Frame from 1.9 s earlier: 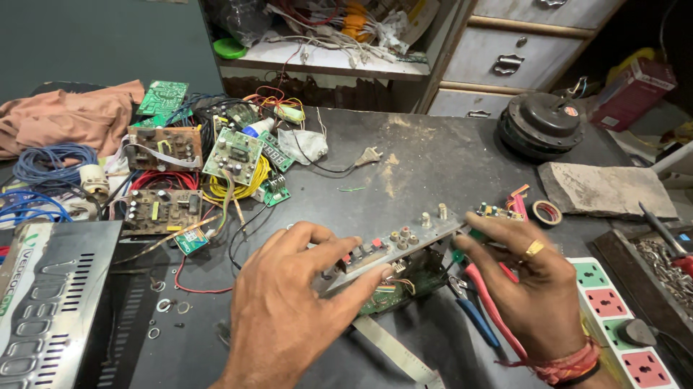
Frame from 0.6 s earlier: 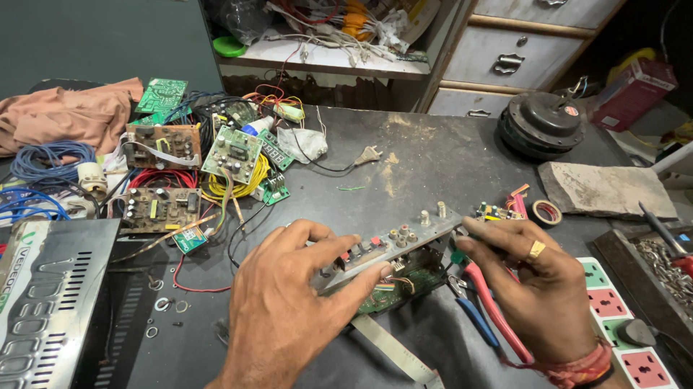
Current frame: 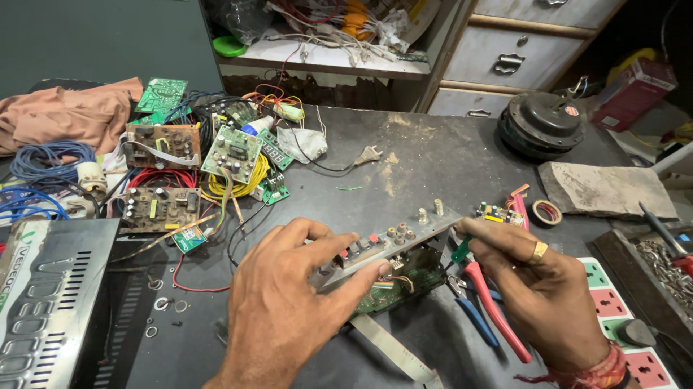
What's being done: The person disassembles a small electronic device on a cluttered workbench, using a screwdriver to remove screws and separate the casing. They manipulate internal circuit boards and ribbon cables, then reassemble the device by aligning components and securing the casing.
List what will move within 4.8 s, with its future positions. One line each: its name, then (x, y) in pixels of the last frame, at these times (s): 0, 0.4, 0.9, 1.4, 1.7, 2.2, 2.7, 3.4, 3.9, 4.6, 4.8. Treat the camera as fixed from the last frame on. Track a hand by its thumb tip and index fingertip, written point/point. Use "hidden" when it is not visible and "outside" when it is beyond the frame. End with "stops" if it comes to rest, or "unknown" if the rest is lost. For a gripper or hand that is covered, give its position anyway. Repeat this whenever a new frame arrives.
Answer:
open metal set-top box chassis with circuit boards and ribbon cable: (388, 265) (389, 265) (389, 265) (389, 264) (389, 264) (389, 267) (394, 269) (401, 274) (402, 271) (396, 269) (395, 269)
green-handled screwdriver: (461, 253) (464, 253) (466, 255) (465, 248) (463, 257) (503, 272) hidden hidden (513, 273) (477, 259) (477, 269)
left hand: (379, 273)/(353, 238) (380, 271)/(355, 240) (378, 272)/(353, 241) (379, 270)/(354, 241) (379, 274)/(353, 239) (380, 273)/(355, 237) (387, 282)/(361, 246) (396, 292)/(372, 256) (393, 283)/(369, 249) (387, 278)/(363, 239) (387, 274)/(363, 238)
right hand: (477, 254)/(470, 227) (481, 251)/(477, 225) (484, 247)/(481, 220) (488, 250)/(479, 222) (479, 252)/(477, 224) (473, 258)/(462, 237) (452, 285)/(442, 273) (460, 289)/(459, 278) (485, 268)/(483, 254) (464, 271)/(481, 246) (461, 281)/(483, 257)

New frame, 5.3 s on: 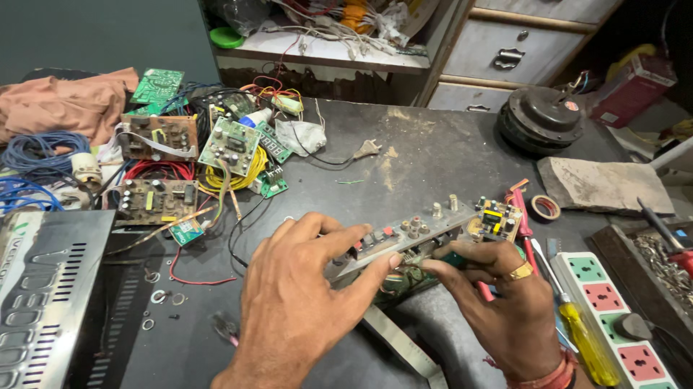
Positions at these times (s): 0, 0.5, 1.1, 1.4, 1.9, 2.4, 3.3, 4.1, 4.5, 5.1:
green-handled screwdriver: (455, 258) (449, 250) (431, 268) (433, 271) (429, 270) (433, 267) (434, 262) (430, 262) (435, 257) (449, 292)
left hand: (387, 265)/(364, 229) (387, 265)/(364, 232) (388, 264)/(365, 228) (389, 264)/(367, 227) (389, 262)/(366, 227) (388, 261)/(366, 228) (383, 250)/(355, 230) stops
right hand: (436, 272)/(457, 253) (434, 257)/(443, 234) (438, 265)/(437, 238) (451, 271)/(445, 243) (447, 278)/(438, 250) (454, 267)/(451, 239) (449, 254)/(447, 230) (451, 256)/(441, 232) (451, 255)/(441, 229) (423, 295)/(418, 279)

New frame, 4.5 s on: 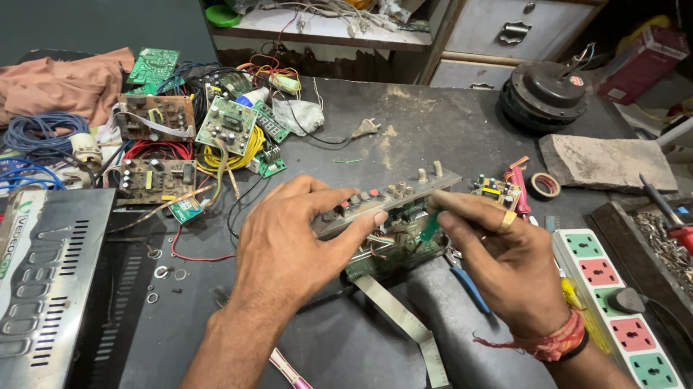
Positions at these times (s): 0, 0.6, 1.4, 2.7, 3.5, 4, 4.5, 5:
green-handled screwdriver: (430, 228) (444, 264) (427, 253) (420, 231) (416, 230) (409, 235) (406, 239) (403, 237)
left hand: (378, 222)/(351, 199) (376, 220)/(349, 199) (375, 218)/(352, 196) (364, 213)/(348, 199) (363, 216)/(348, 199) stops
right hand: (446, 226)/(436, 201) (418, 266)/(414, 252) (408, 252)/(417, 245) (409, 244)/(415, 219) (403, 244)/(412, 217) (394, 246)/(404, 219) (392, 251)/(385, 215) (392, 251)/(391, 211)

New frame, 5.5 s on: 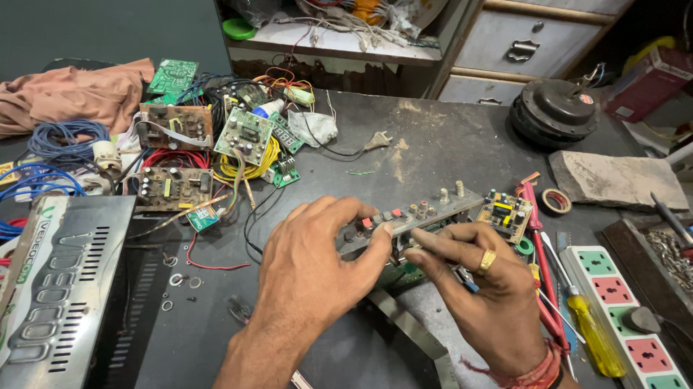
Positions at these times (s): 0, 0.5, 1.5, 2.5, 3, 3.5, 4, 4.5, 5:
green-handled screwdriver: (413, 263) (414, 265) (407, 273) (412, 266) (411, 259) (411, 262) (477, 276) (431, 286) (421, 277)
right hand: (417, 264)/(417, 231) (424, 262)/(418, 236) (414, 273)/(401, 242) (417, 268)/(413, 240) (428, 265)/(417, 235) (426, 262)/(419, 233) (439, 258)/(432, 240) (396, 290)/(400, 277) (410, 286)/(409, 262)

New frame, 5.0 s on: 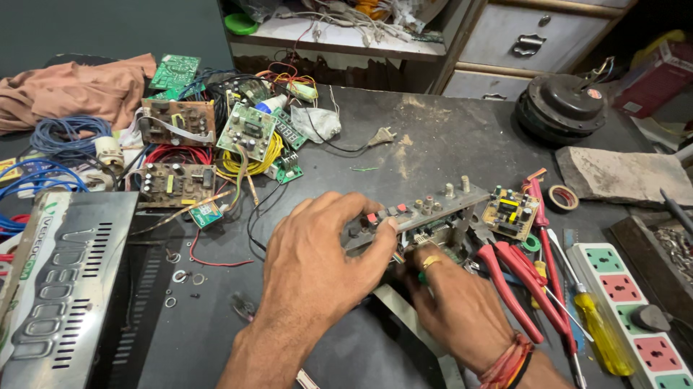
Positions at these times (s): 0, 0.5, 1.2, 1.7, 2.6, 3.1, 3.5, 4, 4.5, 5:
green-handled screwdriver: (423, 277) (484, 302) (521, 232) (492, 233) (493, 230) hidden hidden hidden hidden hidden
right hand: (412, 285)/(411, 261) (451, 316)/(461, 307) (537, 219)/(514, 202) (499, 225)/(502, 200) (511, 228)/(502, 200) (465, 272)/(458, 258) (468, 266)/(459, 256) (475, 263)/(470, 253) (473, 264)/(470, 249) (470, 257)/(469, 247)

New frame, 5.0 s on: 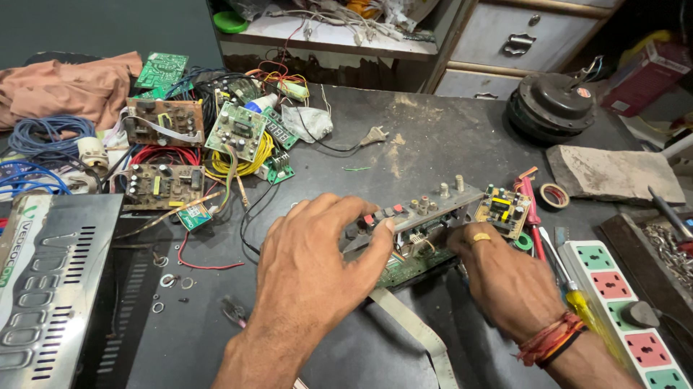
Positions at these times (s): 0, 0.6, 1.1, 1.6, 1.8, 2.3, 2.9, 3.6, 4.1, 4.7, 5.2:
open metal set-top box chassis with circuit boards and ribbon cable: (405, 239) (406, 239) (406, 239) (407, 239) (405, 238) (392, 235) (397, 241) (365, 266) (379, 253) (390, 256) (395, 257)
green-handled screwdriver: hidden (485, 268) (462, 265) (469, 269) (456, 275) (448, 282) (435, 286) (434, 325) (404, 366) (470, 294) (452, 296)
left hand: (385, 229)/(369, 215) (381, 228)/(366, 216) (385, 230)/(369, 215) (385, 230)/(369, 215) (382, 230)/(366, 213) (377, 220)/(358, 208) (384, 229)/(365, 212) (345, 244)/(329, 205) (331, 243)/(346, 213) (345, 252)/(356, 223) (350, 259)/(361, 223)
right hand: (465, 254)/(463, 243) (435, 276)/(449, 268) (424, 263)/(430, 257) (437, 276)/(429, 262) (446, 283)/(428, 262) (434, 273)/(423, 259) (398, 280)/(402, 301) (387, 336)/(386, 307) (375, 358)/(377, 325) (423, 295)/(445, 287) (420, 287)/(422, 268)

